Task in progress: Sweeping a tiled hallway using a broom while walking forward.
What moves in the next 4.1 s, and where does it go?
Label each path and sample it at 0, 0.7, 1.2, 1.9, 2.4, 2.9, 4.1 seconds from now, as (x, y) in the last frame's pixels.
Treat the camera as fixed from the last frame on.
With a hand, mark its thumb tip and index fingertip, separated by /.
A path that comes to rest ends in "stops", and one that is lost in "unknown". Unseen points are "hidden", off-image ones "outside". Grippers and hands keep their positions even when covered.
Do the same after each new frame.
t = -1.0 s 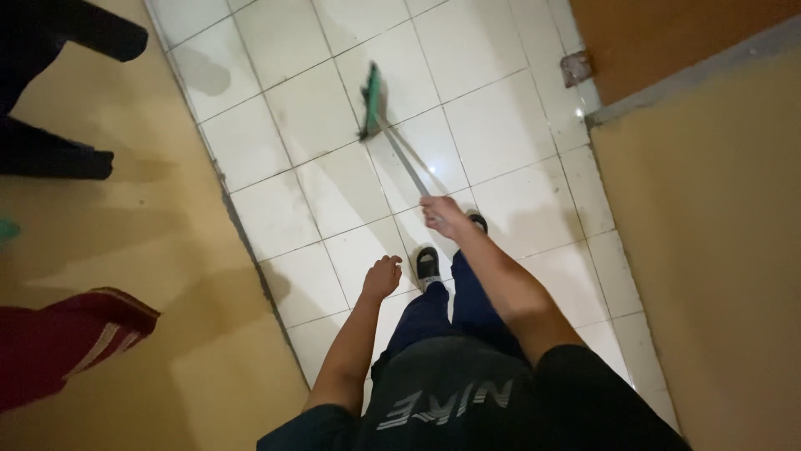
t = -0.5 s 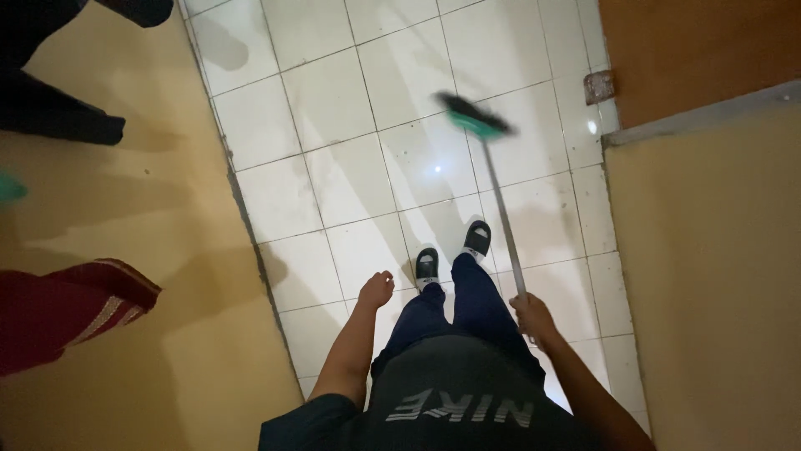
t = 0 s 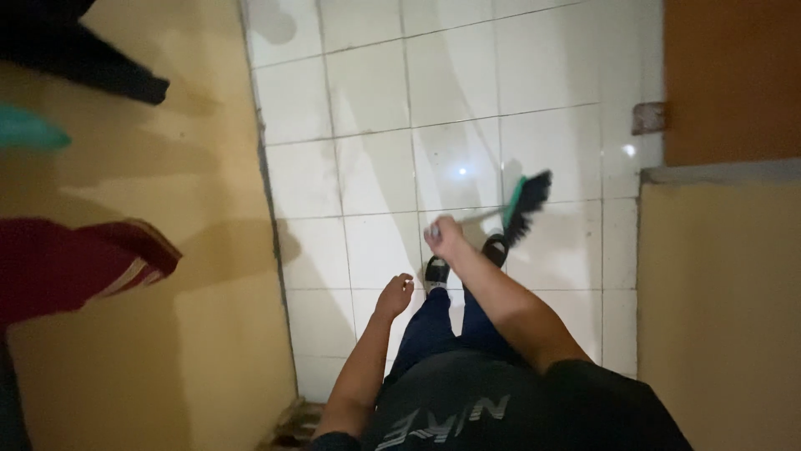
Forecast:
green broom with black bristles and gray handle: (504, 209) (426, 89) (473, 169) (528, 269) outside outside outside
left hand: (412, 281)/(412, 278) (407, 306)/(407, 306) (414, 290)/(411, 288) (451, 279)/(450, 270) (384, 335)/(387, 323) (408, 396)/(416, 392) outside/(459, 435)
right hand: (433, 223)/(436, 224) (433, 134)/(443, 134) (533, 310)/(533, 298) (505, 425)/(516, 416) outside outside outside

